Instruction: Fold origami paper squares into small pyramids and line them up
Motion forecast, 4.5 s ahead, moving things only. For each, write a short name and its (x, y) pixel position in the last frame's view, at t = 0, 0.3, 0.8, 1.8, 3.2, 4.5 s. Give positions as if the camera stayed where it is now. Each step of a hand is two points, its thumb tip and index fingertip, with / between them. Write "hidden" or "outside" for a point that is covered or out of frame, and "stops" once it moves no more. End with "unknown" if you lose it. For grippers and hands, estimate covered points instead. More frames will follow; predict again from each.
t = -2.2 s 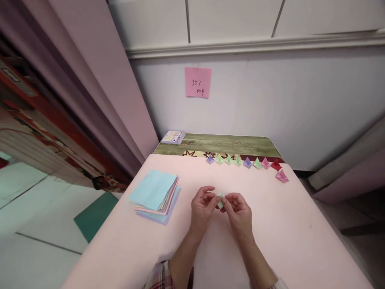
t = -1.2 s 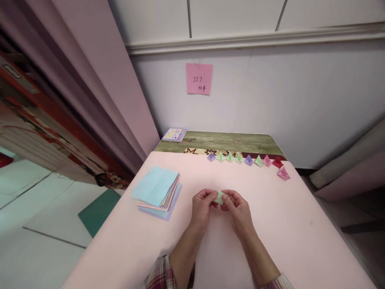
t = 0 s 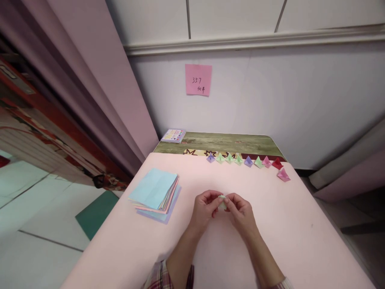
light green origami pyramid: (222, 203) (219, 199) (220, 200) (224, 200) (228, 241) (228, 240)
left hand: (223, 198)/(222, 195) (216, 193)/(215, 196) (218, 195)/(217, 199) (223, 196)/(220, 195) (227, 249)/(226, 237) (217, 238)/(221, 239)
right hand: (225, 199)/(224, 204) (222, 202)/(221, 202) (223, 199)/(225, 199) (227, 197)/(226, 202) (239, 244)/(235, 242) (240, 242)/(238, 241)

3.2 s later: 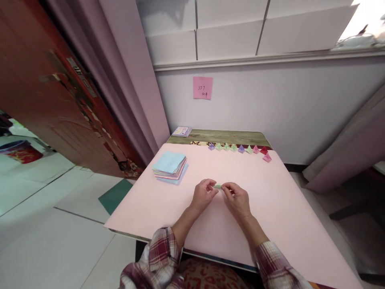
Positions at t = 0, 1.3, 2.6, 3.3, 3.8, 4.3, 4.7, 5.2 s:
light green origami pyramid: (218, 187) (219, 189) (221, 196) (220, 194) hidden hidden hidden (221, 185)
left hand: (217, 191)/(217, 185) (212, 189)/(214, 189) (219, 194)/(216, 196) (216, 193)/(217, 194) (214, 190)/(215, 192) (218, 187)/(219, 189) (215, 187)/(217, 190) (219, 184)/(220, 182)
right hand: (224, 187)/(223, 189) (226, 189)/(225, 190) (229, 197)/(224, 196) (225, 194)/(224, 192) (226, 190)/(223, 193) (224, 191)/(222, 192) (223, 190)/(221, 192) (225, 186)/(225, 188)

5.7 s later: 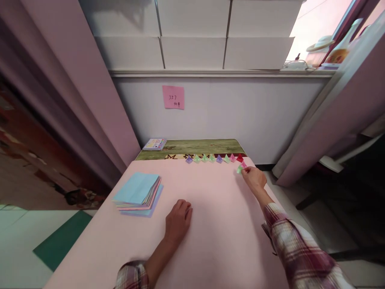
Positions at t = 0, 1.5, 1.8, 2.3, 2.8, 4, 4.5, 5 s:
light blue paper square: (137, 188) (137, 188) (137, 188) (138, 191) (137, 189) (202, 217) (199, 213) (197, 212)
left hand: (189, 208)/(192, 208) (176, 204)/(178, 200) (141, 211)/(141, 199) (138, 203)/(139, 206) (134, 197)/(134, 201) (189, 234)/(195, 233) (188, 222)/(190, 211) (193, 228)/(199, 227)
right hand: (245, 171)/(244, 172) (213, 202)/(212, 206) (212, 203)/(212, 206) (212, 204)/(212, 207) (212, 204)/(211, 206) (220, 220)/(216, 214) (211, 207)/(212, 198) (204, 214)/(210, 202)

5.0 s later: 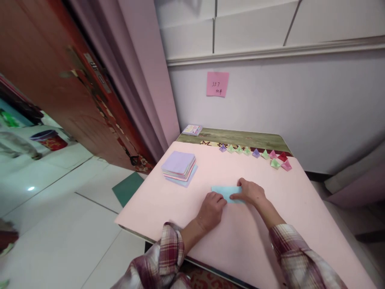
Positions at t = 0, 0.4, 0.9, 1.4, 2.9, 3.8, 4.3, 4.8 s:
light blue paper square: (227, 193) (232, 193) (236, 183) (232, 185) (236, 185) (238, 195) (237, 192) (242, 189)
left hand: (222, 205)/(227, 206) (221, 199)/(224, 193) (236, 185)/(236, 185) (233, 188)/(233, 188) (235, 190)/(235, 190) (237, 193)/(237, 198) (236, 192)/(235, 191) (238, 189)/(235, 190)
right hand: (233, 197)/(239, 188) (237, 193)/(241, 189) (245, 188)/(245, 184) (242, 196)/(241, 193) (240, 192)/(239, 196) (243, 193)/(242, 189) (241, 194)/(243, 183) (246, 192)/(249, 178)

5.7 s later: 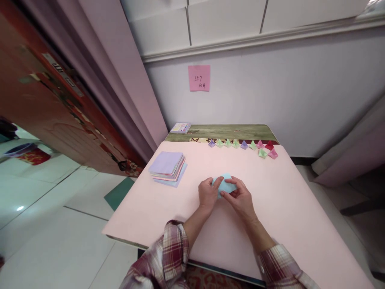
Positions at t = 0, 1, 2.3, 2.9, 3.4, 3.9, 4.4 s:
light blue paper square: (225, 185) (226, 185) (225, 199) (233, 185) (228, 191) (224, 186) (223, 185)
left hand: (222, 177)/(212, 189) (224, 186)/(222, 187) (220, 191)/(217, 194) (228, 190)/(226, 194) (214, 180)/(216, 190) (230, 194)/(227, 196) (227, 193)/(225, 194)
right hand: (223, 192)/(226, 182) (228, 189)/(230, 177) (231, 186)/(230, 183) (229, 187)/(231, 191) (223, 192)/(225, 193) (227, 188)/(230, 194) (236, 182)/(233, 190)

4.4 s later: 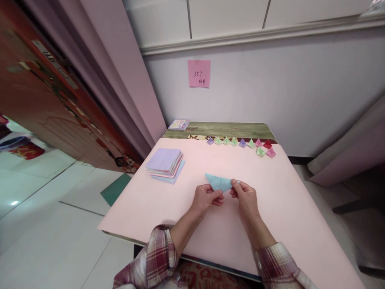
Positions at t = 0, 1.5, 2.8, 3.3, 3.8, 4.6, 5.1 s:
light blue paper square: (220, 183) (220, 194) (224, 190) (220, 192) (213, 189) (221, 179) (219, 181)
left hand: (224, 191)/(222, 192) (217, 196)/(220, 194) (219, 186)/(218, 188) (215, 179)/(220, 187) (213, 180)/(212, 182) (223, 190)/(221, 179) (219, 192)/(217, 179)
right hand: (233, 181)/(230, 188) (225, 188)/(221, 187) (225, 187)/(223, 187) (228, 189)/(222, 182) (227, 191)/(222, 179) (226, 184)/(225, 181) (230, 186)/(231, 170)

